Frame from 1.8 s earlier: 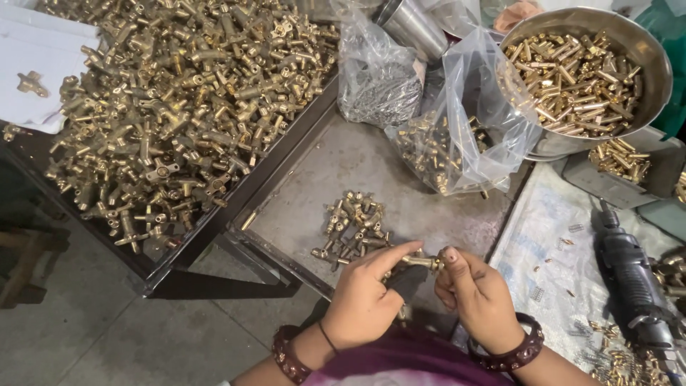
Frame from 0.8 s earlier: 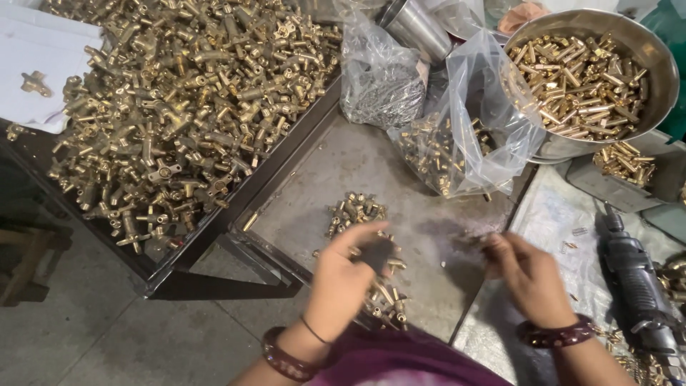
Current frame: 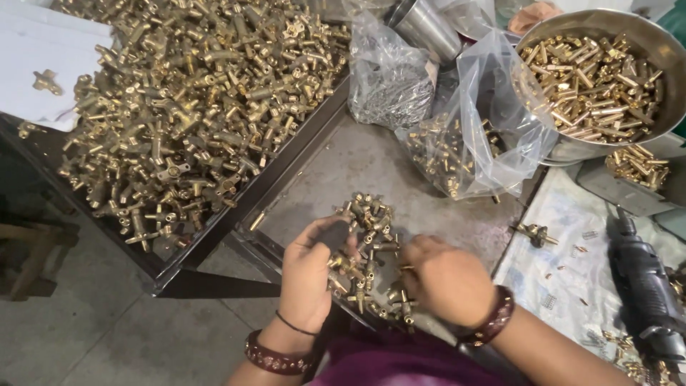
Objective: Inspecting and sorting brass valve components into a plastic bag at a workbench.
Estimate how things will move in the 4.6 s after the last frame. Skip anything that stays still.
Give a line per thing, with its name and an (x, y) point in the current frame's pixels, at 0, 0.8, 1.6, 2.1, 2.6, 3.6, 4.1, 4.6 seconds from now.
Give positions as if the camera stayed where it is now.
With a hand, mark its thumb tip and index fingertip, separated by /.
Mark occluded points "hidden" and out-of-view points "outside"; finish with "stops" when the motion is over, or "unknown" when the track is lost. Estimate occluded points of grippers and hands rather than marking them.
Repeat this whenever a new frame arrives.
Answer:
handful of brass valves: (340, 270) (392, 314) (384, 307) (379, 299) (347, 271) (398, 310) stops
brass valve: (407, 268) (409, 259) (412, 264) (404, 269) (376, 251) hidden hidden hidden
brass valve: hidden hidden hidden hidden (388, 284) (422, 273) (420, 270) (421, 266)
left hand: (335, 239)/(347, 221) (398, 285)/(411, 251) (396, 270)/(411, 248) (385, 258)/(396, 238) (339, 229)/(356, 225) (402, 280)/(423, 267) (403, 271)/(421, 262) (400, 284)/(415, 258)
right hand: (411, 271)/(407, 258) (436, 260)/(434, 284) (433, 269)/(436, 277) (435, 259)/(429, 284) (407, 296)/(407, 281) (439, 264)/(444, 275) (435, 268)/(441, 276) (436, 253)/(431, 275)

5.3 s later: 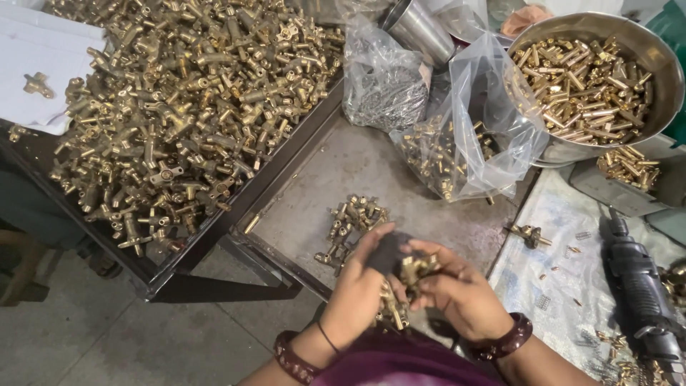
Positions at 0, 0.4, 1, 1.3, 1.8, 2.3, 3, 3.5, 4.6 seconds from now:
clear plastic bag of valves: (472, 130) (472, 130) (484, 116) (475, 127) (460, 133) stops
handful of brass valves: (409, 277) (405, 266) (496, 211) (504, 101) hidden hidden hidden hidden hidden
brass valve: hidden hidden hidden hidden hidden (400, 252) (400, 266) (411, 254) hidden
left hand: (389, 251)/(397, 229) (387, 226)/(417, 229) (443, 132)/(425, 108) (448, 115)/(453, 104) (337, 170)/(346, 144) (365, 253)/(369, 219) (378, 290)/(393, 262) (385, 258)/(404, 237) (303, 222)/(332, 223)
right hand: (426, 281)/(412, 246) (450, 244)/(396, 250) (529, 183)/(470, 198) (555, 61)/(527, 54) (404, 230)/(401, 219) (401, 264)/(402, 240) (418, 263)/(413, 286) (435, 253)/(432, 269) (383, 304)/(392, 292)

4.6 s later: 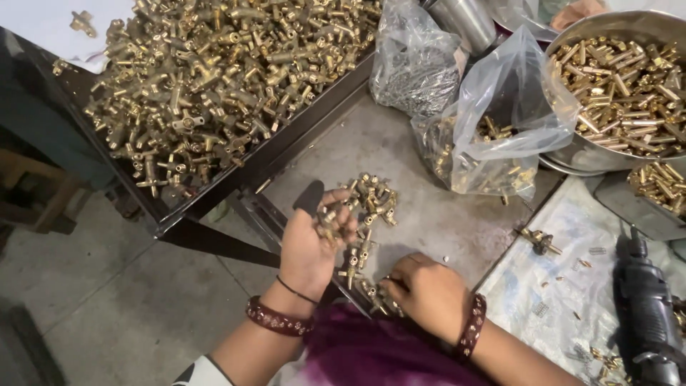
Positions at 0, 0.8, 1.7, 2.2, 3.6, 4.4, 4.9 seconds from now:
brass valve: (388, 289) (419, 258) (420, 258) hidden hidden hidden hidden
brass valve: hidden hidden hidden (361, 263) (411, 253) hidden hidden
brass valve: hidden hidden hidden hidden hidden (381, 296) (405, 249)
handful of brass valves: (332, 223) hidden (366, 249) (327, 222) (377, 287) (319, 209) (384, 282)
left hand: (318, 191)/(347, 196) (399, 276)/(421, 246) (390, 256)/(405, 232) (306, 186)/(329, 189) (394, 251)/(411, 252) (306, 184)/(325, 165) (397, 254)/(411, 243)
right hand: (385, 285)/(396, 275) (445, 251)/(437, 279) (440, 244)/(433, 281) (376, 272)/(362, 251) (431, 246)/(435, 260) (376, 279)/(386, 279) (415, 258)/(418, 241)

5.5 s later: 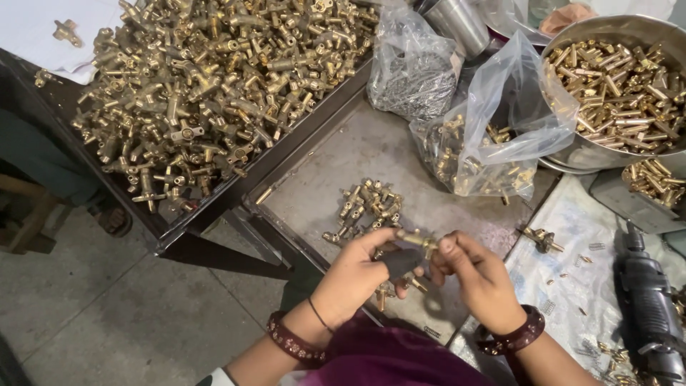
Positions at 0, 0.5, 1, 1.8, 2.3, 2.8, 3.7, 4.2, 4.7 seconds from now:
brass valve: (419, 242) (427, 247) (429, 266) hidden hidden hidden hidden hidden hidden
brass valve: hidden hidden hidden hidden (401, 228) (404, 252) (416, 253) (424, 252) (429, 262)
handful of brass valves: (397, 285) (399, 286) (399, 294) (339, 218) (358, 250) (383, 262) (385, 276) (407, 292) (401, 291)
left hand: (408, 257)/(417, 250) (410, 255)/(426, 254) (407, 251)/(428, 260) (310, 190)/(339, 197) (358, 223)/(373, 216) (395, 270)/(403, 235) (410, 269)/(419, 245) (415, 266)/(429, 255) (407, 254)/(427, 253)
right hand: (445, 248)/(437, 264) (448, 248)/(443, 267) (437, 267)/(447, 257) (412, 245)/(418, 234) (426, 228)/(430, 213) (431, 262)/(428, 238) (447, 254)/(436, 271) (453, 251)/(450, 265) (441, 265)/(449, 256)

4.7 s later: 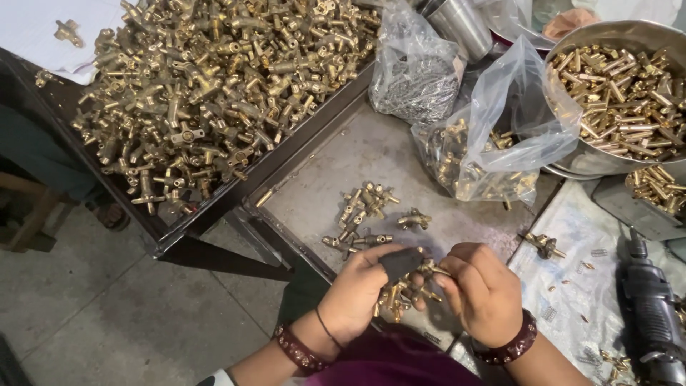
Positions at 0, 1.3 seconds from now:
handful of brass valves: (400, 296) (426, 291)
left hand: (406, 259)/(426, 258) (427, 266)/(442, 246)
right hand: (440, 271)/(448, 261) (461, 252)/(420, 260)

